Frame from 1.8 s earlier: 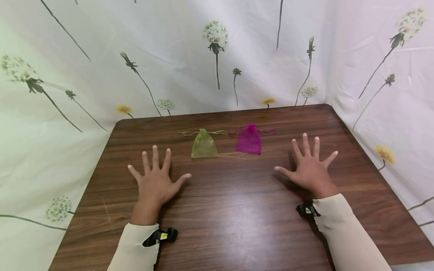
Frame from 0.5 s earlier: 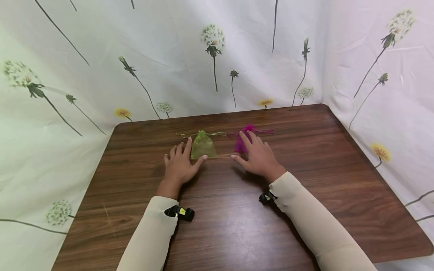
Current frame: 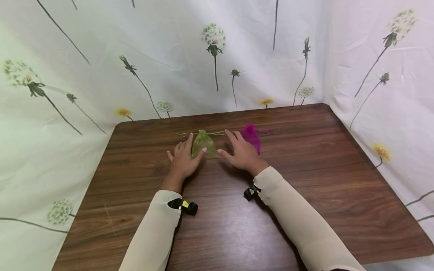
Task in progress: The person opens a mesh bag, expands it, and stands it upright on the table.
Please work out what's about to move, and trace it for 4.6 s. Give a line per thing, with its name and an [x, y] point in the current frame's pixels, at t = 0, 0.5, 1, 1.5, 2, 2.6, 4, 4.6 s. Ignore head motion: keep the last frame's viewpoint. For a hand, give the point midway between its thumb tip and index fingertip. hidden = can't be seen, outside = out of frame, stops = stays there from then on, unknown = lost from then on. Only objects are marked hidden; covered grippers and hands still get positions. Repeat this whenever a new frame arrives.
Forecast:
green mesh drawstring bag: [204, 145] [204, 145] [205, 145] [207, 150] [210, 154] [211, 164] [214, 173] [221, 175]
left hand: [190, 140] [189, 137] [191, 138] [193, 142] [197, 144] [194, 142] [198, 151] [200, 155]
right hand: [213, 140] [204, 138] [201, 138] [203, 140] [203, 138] [202, 147] [206, 151] [210, 155]

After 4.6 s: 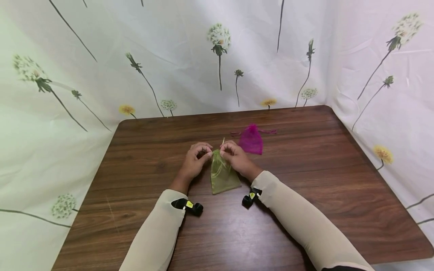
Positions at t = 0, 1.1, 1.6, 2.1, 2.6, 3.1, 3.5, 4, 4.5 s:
green mesh drawstring bag: [223, 174] [226, 178] [224, 176] [221, 179] [221, 177] [219, 180] [219, 179] [222, 180] [221, 182]
left hand: [202, 153] [206, 156] [204, 155] [205, 156] [202, 156] [204, 156] [204, 158] [204, 160] [208, 162]
right hand: [212, 153] [210, 153] [209, 153] [210, 155] [212, 155] [208, 155] [210, 156] [211, 157] [212, 163]

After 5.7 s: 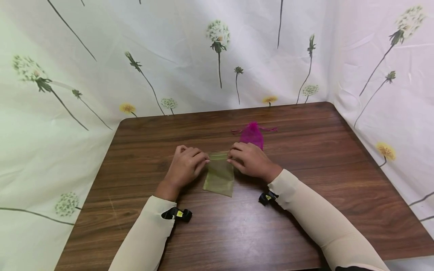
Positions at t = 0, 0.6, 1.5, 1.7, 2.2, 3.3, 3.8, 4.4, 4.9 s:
green mesh drawstring bag: [220, 174] [221, 178] [222, 172] [221, 171] [221, 167] [218, 157] [216, 155] [216, 152] [216, 151]
right hand: [219, 161] [220, 163] [220, 157] [221, 152] [223, 151] [224, 151] [218, 164] [217, 165] [217, 161]

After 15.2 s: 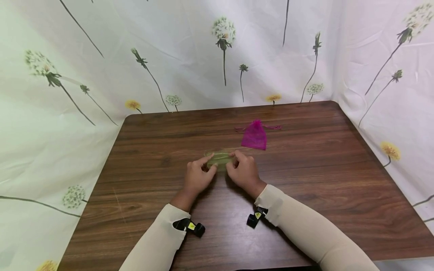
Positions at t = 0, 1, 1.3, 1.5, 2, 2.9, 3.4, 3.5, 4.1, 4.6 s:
green mesh drawstring bag: [220, 160] [219, 158] [219, 158] [218, 156] [216, 146] stops
left hand: [206, 159] [206, 159] [200, 154] [198, 153] [197, 149] [201, 146] [202, 148] [202, 148] [197, 150] [198, 152]
right hand: [222, 159] [219, 159] [219, 154] [220, 154] [220, 149] [218, 148] [218, 147] [218, 147] [219, 149] [226, 149]

